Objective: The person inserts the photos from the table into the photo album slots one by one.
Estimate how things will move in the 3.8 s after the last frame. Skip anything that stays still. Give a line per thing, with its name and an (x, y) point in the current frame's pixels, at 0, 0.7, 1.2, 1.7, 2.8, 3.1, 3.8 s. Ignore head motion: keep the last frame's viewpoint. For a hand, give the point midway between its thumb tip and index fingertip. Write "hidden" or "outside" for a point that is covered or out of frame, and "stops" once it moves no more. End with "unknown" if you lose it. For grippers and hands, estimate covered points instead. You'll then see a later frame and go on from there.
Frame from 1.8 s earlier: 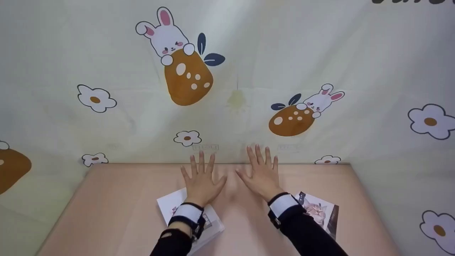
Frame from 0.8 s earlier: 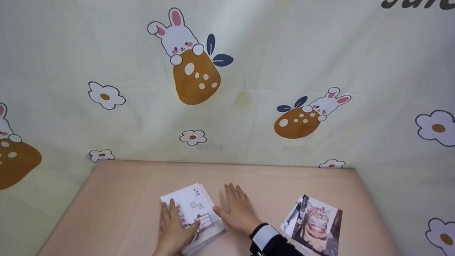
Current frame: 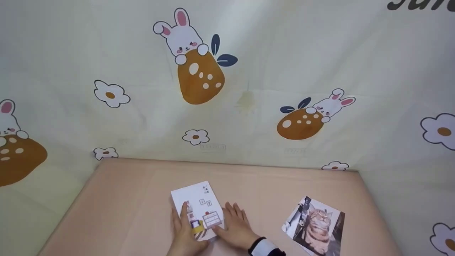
white photo album: (198, 210) (234, 203) (241, 201) (249, 195) (242, 203) (235, 203) (229, 204)
left hand: (194, 225) (227, 216) (232, 213) (239, 206) (212, 204) (194, 207) (179, 218)
right hand: (215, 219) (247, 216) (254, 212) (261, 196) (238, 213) (248, 213) (247, 216)

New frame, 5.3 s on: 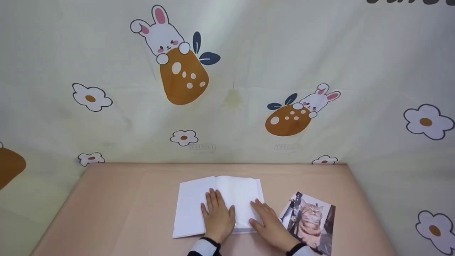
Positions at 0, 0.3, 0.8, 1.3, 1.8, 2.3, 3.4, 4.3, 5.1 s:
orange cat photo: (311, 223) (311, 223) (311, 223) (308, 223) (310, 214) (274, 155) (251, 168) (248, 172) (246, 178)
left hand: (221, 200) (219, 200) (217, 201) (218, 204) (220, 206) (228, 212) (229, 215) stops
right hand: (248, 212) (289, 201) (319, 215) (324, 212) (323, 194) (289, 158) (265, 170) (260, 173) (256, 173)

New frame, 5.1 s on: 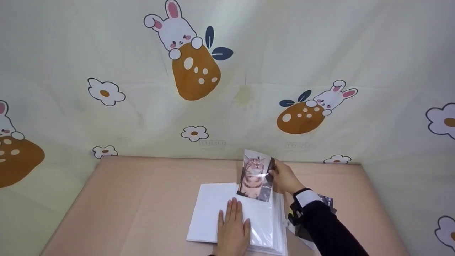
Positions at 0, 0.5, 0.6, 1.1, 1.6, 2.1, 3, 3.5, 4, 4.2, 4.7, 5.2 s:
orange cat photo: (256, 176) (256, 177) (256, 175) (254, 192) (254, 195) (254, 211) (252, 211) (246, 201) hidden hidden hidden hidden
left hand: (241, 213) (253, 226) (252, 229) (253, 225) (254, 224) (252, 224) (247, 220) (240, 210) (217, 206) (205, 201) (206, 205) (210, 208)
right hand: (266, 171) (266, 172) (265, 171) (262, 187) (255, 175) (252, 188) (258, 182) (252, 183) (225, 207) (222, 212) (218, 218) (266, 198)

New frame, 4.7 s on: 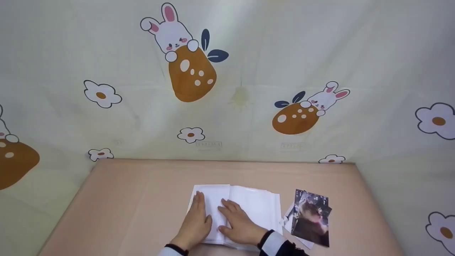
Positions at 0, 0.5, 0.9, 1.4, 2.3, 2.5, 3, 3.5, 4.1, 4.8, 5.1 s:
dark-toned pet photo: (310, 219) (310, 219) (310, 219) (308, 214) (267, 165) (245, 159) (228, 152) (220, 153) (215, 162) (223, 160) (221, 160)
right hand: (215, 219) (262, 198) (314, 203) (318, 203) (278, 154) (265, 152) (256, 157) (247, 161) (227, 171) (238, 167) (238, 168)

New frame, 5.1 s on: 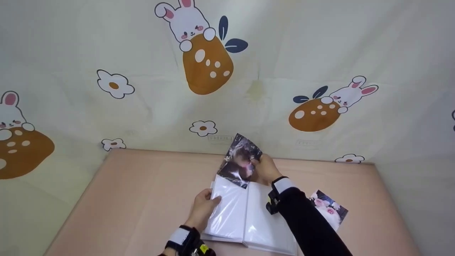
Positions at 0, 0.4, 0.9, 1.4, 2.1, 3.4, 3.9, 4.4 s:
dark-toned pet photo: (240, 161) (240, 160) (240, 163) (240, 160) (240, 163) (234, 170) (232, 181) (231, 188)
right hand: (250, 164) (249, 162) (248, 165) (250, 162) (250, 165) (240, 161) (237, 177) (231, 163)

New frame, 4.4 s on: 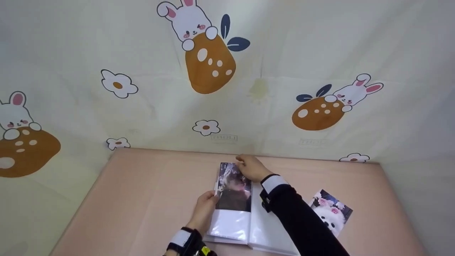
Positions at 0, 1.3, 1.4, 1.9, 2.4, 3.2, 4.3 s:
white photo album: (252, 214) (251, 215) (249, 214) (245, 212) (240, 211) stops
dark-toned pet photo: (234, 187) (232, 207) (230, 207) (223, 205) (218, 203) stops
white dog photo: (328, 215) (328, 215) (328, 215) (328, 215) (328, 215) (328, 218) (274, 151)
left hand: (217, 198) (217, 199) (215, 199) (208, 196) (202, 193) (242, 198) (239, 198)
right hand: (234, 163) (231, 186) (237, 182) (303, 192) (338, 216) (337, 211) (283, 154)

